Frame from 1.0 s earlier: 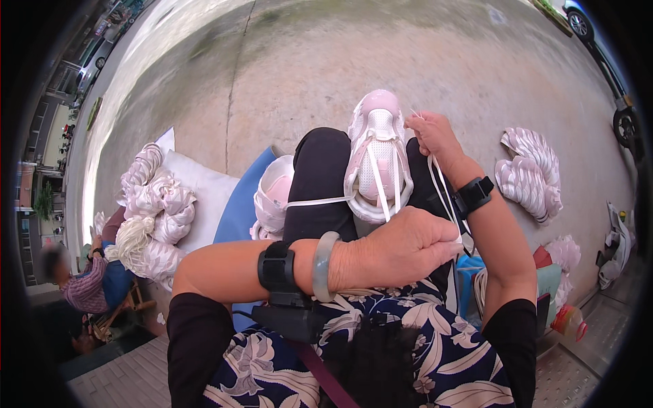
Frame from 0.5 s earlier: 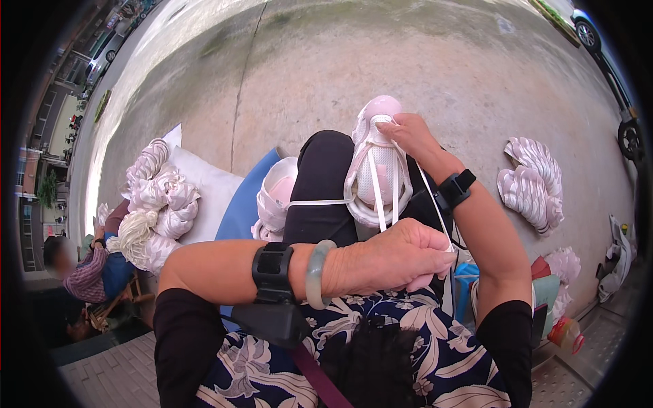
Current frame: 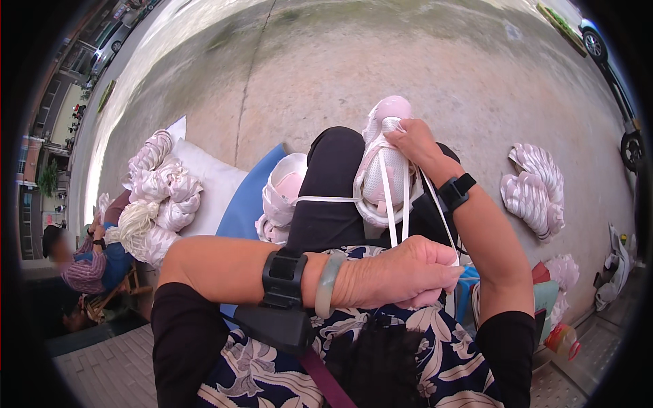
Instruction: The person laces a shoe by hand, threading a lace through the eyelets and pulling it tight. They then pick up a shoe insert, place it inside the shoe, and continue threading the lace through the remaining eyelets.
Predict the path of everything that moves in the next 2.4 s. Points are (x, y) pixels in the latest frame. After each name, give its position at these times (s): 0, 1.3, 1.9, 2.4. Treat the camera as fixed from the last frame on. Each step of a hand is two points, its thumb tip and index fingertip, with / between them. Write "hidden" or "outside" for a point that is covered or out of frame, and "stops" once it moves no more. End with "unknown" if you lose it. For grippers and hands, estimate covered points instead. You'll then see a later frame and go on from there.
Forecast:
flat white shoelace: (397, 219) (408, 191) (422, 198) (416, 199)
left hand: (463, 273)/(452, 293) (490, 301)/(482, 291) (490, 310)/(477, 299) (461, 309)/(450, 300)
right hand: (388, 136)/(394, 138) (386, 176)/(394, 152) (422, 190)/(420, 190) (391, 147)/(389, 138)

